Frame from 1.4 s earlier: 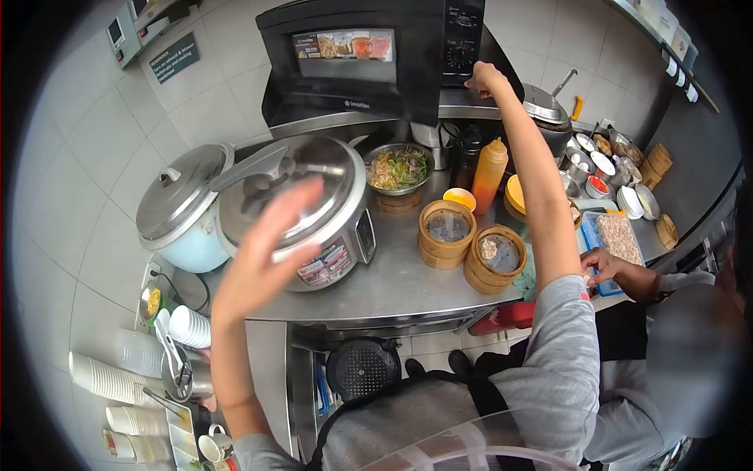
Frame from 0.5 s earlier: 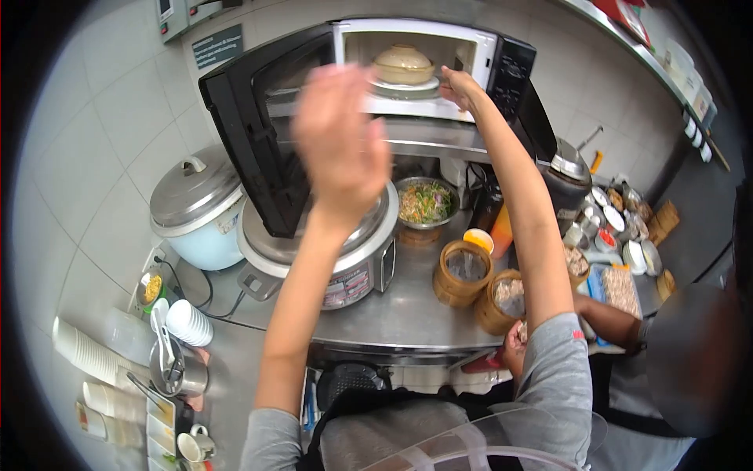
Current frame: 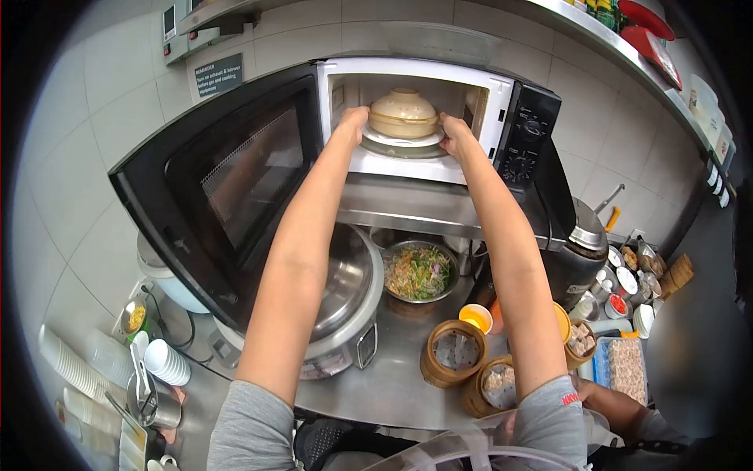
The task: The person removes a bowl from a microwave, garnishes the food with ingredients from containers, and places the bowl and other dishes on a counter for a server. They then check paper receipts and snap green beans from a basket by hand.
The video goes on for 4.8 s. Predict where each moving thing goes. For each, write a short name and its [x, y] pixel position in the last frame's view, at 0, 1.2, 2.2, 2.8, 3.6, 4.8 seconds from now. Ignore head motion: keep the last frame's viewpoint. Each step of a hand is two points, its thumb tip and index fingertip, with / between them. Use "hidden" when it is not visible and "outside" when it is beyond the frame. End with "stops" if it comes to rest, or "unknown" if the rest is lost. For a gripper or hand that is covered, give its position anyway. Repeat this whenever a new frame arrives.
black microwave door: [224, 194] [224, 194] [224, 194] [224, 194] [394, 126] [237, 278]
tan clay pot: [402, 126] [409, 201] [219, 462] [205, 448] [208, 448] [206, 457]
tan clay pot lid: [402, 106] [403, 178] [202, 460] [197, 444] [200, 442] [175, 469]
round white plate: [402, 138] [414, 218] [229, 466] [213, 449] [217, 448] [219, 460]
left hand: [366, 109]/[361, 110] [362, 161]/[363, 157] [195, 464]/[185, 449] [185, 464]/[180, 454] outside/[207, 469] [185, 470]/[174, 449]
right hand: [441, 112]/[440, 119] [469, 160]/[469, 159] [241, 448]/[237, 427] [152, 424]/[131, 409] [475, 180]/[475, 145] [112, 409]/[111, 404]

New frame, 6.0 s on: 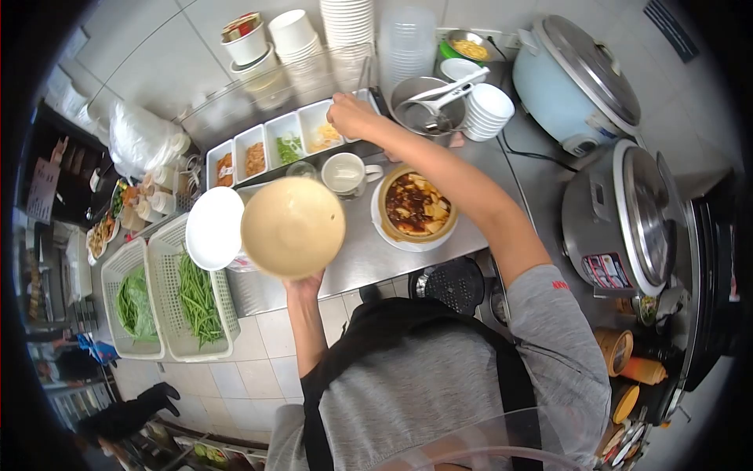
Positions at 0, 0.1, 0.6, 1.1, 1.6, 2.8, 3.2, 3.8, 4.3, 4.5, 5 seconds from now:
tan clay pot lid: [293, 227] [278, 246] [263, 290] [266, 288] [262, 286] [274, 278] [271, 281] [266, 290] [263, 290] [264, 290] [274, 273]
small white plastic spoon: hidden hidden hidden [319, 135] [320, 130] [430, 190] [331, 123] hidden hidden hidden hidden
small white plastic spoon: [291, 147] [291, 147] [291, 147] [291, 147] [291, 147] [291, 147] [291, 147] [286, 147] [283, 146] [289, 143] [408, 167]
left hand: [277, 240]/[296, 224] [266, 259]/[284, 242] [273, 302]/[271, 290] [255, 305]/[270, 289] [250, 305]/[266, 288] [260, 295]/[278, 279] [251, 304]/[268, 287] [246, 315]/[260, 299] [244, 311]/[260, 295] [246, 312]/[261, 295] [254, 295]/[273, 280]
right hand: [337, 123]/[334, 121] [329, 127]/[328, 124] [320, 130]/[319, 129] [324, 128]/[323, 129] [331, 123]/[332, 124] [451, 205]/[442, 194] [347, 124]/[336, 119] [282, 141]/[286, 144] [283, 139]/[287, 142] [290, 130]/[290, 132] [422, 167]/[426, 163]

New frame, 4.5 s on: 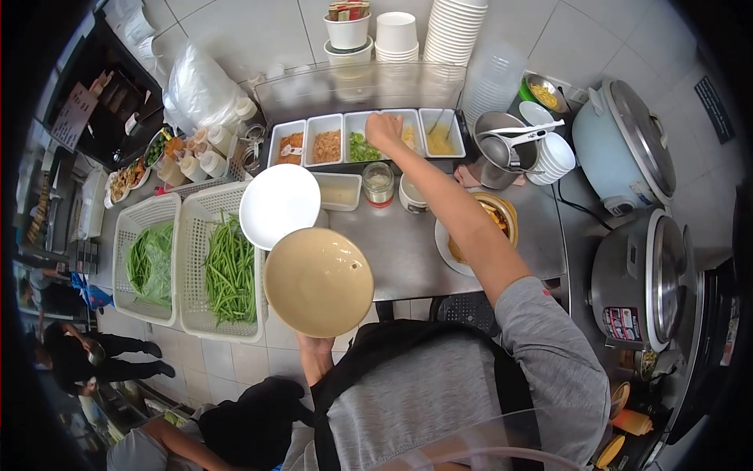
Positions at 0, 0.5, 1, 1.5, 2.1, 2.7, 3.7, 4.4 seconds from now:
tan clay pot: [488, 224] [488, 224] [488, 224] [488, 224] [488, 224] [480, 232] [289, 361] [169, 356]
tan clay pot lid: [319, 283] [335, 268] [356, 263] [414, 230] [495, 234] [480, 225] [281, 359] [161, 355]
round white plate: [473, 238] [473, 238] [473, 238] [473, 238] [473, 238] [474, 238] [289, 356] hidden
small white plastic spoon: [368, 140] [496, 197] [427, 156] [376, 149] [376, 149] hidden hidden hidden
left hand: [294, 301]/[314, 287] [309, 286]/[332, 274] [328, 278]/[351, 267] [383, 219]/[401, 212] [502, 241]/[502, 211] [450, 226]/[458, 223] [246, 357]/[258, 342] [151, 379]/[158, 371]
right hand: [372, 129]/[371, 130] [508, 200]/[510, 197] [435, 160]/[434, 161] [486, 122]/[473, 116] [597, 270]/[582, 261] [507, 199]/[493, 198] [315, 334]/[306, 322] [152, 317]/[153, 314]

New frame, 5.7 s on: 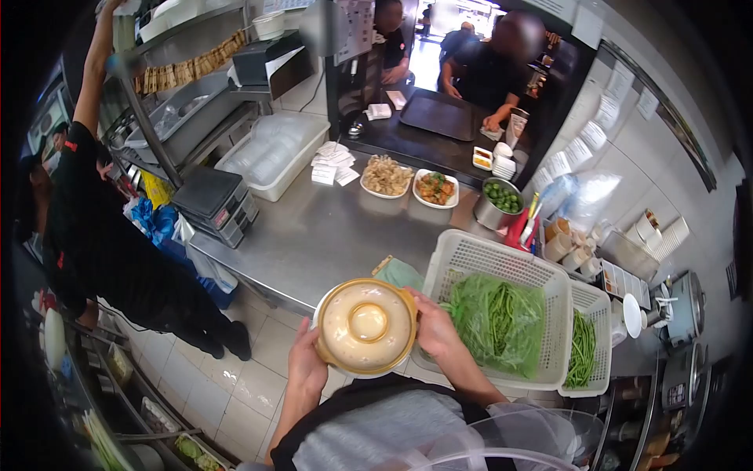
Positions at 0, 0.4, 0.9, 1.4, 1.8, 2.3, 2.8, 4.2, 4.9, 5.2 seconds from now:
tan clay pot: [365, 331] [378, 276] [411, 189] [428, 159] [434, 100] stops
tan clay pot lid: [366, 325] [380, 274] [417, 188] [433, 153] [437, 93] stops
round white plate: [358, 333] [374, 284] [406, 198] [424, 166] [433, 106] stops
long strip of paper receipts: [585, 141] [585, 141] [585, 141] [585, 141] [585, 141] [585, 141] [585, 141] [398, 204] [286, 151] [244, 119]
left hand: [318, 329]/[312, 318] [337, 252]/[335, 248] [385, 156]/[387, 157] [411, 130]/[415, 132] [412, 117]/[401, 121] [395, 254]/[400, 236] [395, 271]/[394, 260] [365, 174]/[376, 166] [282, 95]/[288, 74] [232, 44]/[232, 26]
right hand: [416, 296]/[405, 288] [428, 251]/[421, 243] [452, 163]/[450, 160] [453, 141]/[454, 140] [459, 138]/[469, 143] [463, 125]/[481, 103] [549, 129]/[571, 108] [410, 179]/[409, 170] [290, 184]/[278, 173] [257, 215]/[245, 204]

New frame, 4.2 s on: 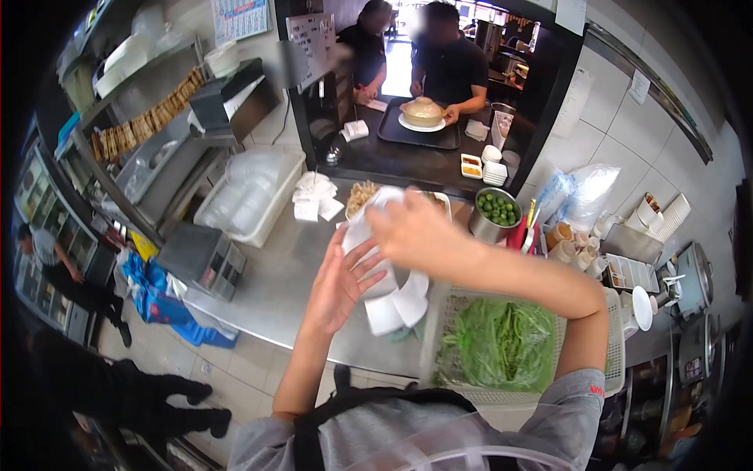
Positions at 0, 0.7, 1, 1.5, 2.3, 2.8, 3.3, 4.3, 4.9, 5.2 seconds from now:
long strip of paper receipts: [386, 261] [260, 207] [208, 182] [143, 210] [146, 218] [332, 234] [329, 248] [325, 259] [318, 215] [313, 211]
left hand: [342, 246]/[355, 226] [241, 148]/[244, 122] [174, 102]/[172, 80] [79, 108]/[76, 95] [97, 133]/[96, 117] [321, 165]/[323, 149] [320, 181]/[319, 169] [308, 226]/[301, 205] [318, 174]/[321, 166] [321, 168]/[324, 163]
right hand: [394, 242]/[391, 231] [269, 245]/[255, 229] [242, 282]/[228, 268] [225, 291]/[216, 285] [260, 321]/[257, 321] [333, 332]/[334, 328] [328, 325]/[328, 322] [318, 304]/[319, 294] [308, 250]/[308, 247] [300, 242]/[301, 239]

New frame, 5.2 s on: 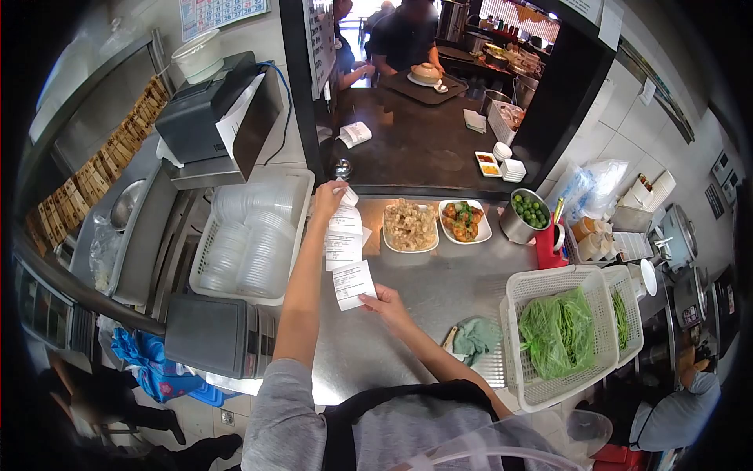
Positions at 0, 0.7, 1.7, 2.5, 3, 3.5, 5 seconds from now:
long strip of paper receipts: [345, 245] [344, 246] [350, 251] [354, 251] [350, 238] [348, 212] [349, 206]
left hand: [344, 190]/[346, 184] [339, 183]/[340, 180] [329, 208]/[333, 199] [356, 284]/[337, 260] [340, 247]/[352, 246] [341, 187]/[345, 183] [331, 191]/[328, 176]
right hand: [362, 296]/[358, 291] [360, 304]/[355, 297] [365, 298]/[362, 293] [365, 296]/[377, 276] [369, 320]/[368, 305] [370, 321]/[369, 308] [445, 341]/[448, 323]

